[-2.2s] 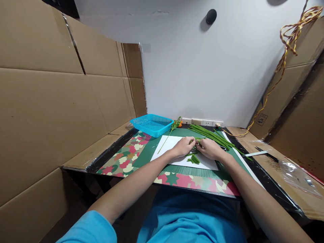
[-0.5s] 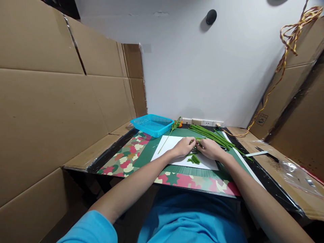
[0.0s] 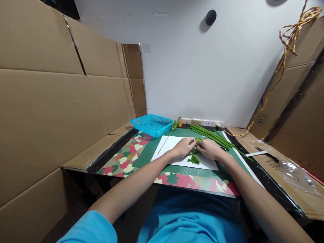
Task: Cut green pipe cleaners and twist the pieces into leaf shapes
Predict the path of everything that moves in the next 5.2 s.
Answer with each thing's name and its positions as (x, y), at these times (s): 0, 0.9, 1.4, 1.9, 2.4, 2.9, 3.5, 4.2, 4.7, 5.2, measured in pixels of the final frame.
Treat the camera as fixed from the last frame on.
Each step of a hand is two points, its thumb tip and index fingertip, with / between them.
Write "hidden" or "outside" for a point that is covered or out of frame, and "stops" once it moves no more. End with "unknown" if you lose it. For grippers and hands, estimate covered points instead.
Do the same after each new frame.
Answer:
left hand: (196, 142)/(194, 147) (193, 129)/(190, 135) (199, 135)/(195, 138) (202, 138)/(199, 139) (200, 137)/(197, 139) (200, 139)/(198, 140) (198, 137)/(196, 139) (199, 135)/(196, 136) (196, 134)/(193, 132) (196, 134)/(190, 127)
right hand: (196, 145)/(201, 150) (198, 136)/(202, 142) (199, 135)/(204, 141) (199, 134)/(204, 142) (198, 135)/(203, 143) (198, 136)/(204, 145) (199, 138)/(197, 137) (199, 139)/(197, 138) (199, 137)/(196, 134) (197, 138)/(195, 136)

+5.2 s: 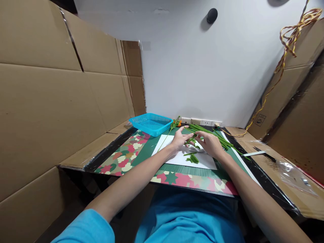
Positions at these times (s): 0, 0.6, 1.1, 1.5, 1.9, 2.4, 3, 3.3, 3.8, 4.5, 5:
left hand: (195, 133)/(189, 127) (197, 135)/(193, 130) (197, 136)/(193, 131) (197, 137)/(193, 133) (199, 139)/(194, 134) (200, 144)/(196, 138) (200, 146)/(196, 141) (200, 146)/(196, 142) (199, 145)/(197, 144) stops
right hand: (196, 137)/(194, 135) (194, 142)/(192, 135) (192, 147)/(189, 136) (194, 145)/(190, 136) (195, 145)/(190, 135) (195, 146)/(188, 133) (194, 147)/(189, 139) (194, 147)/(190, 141) stops

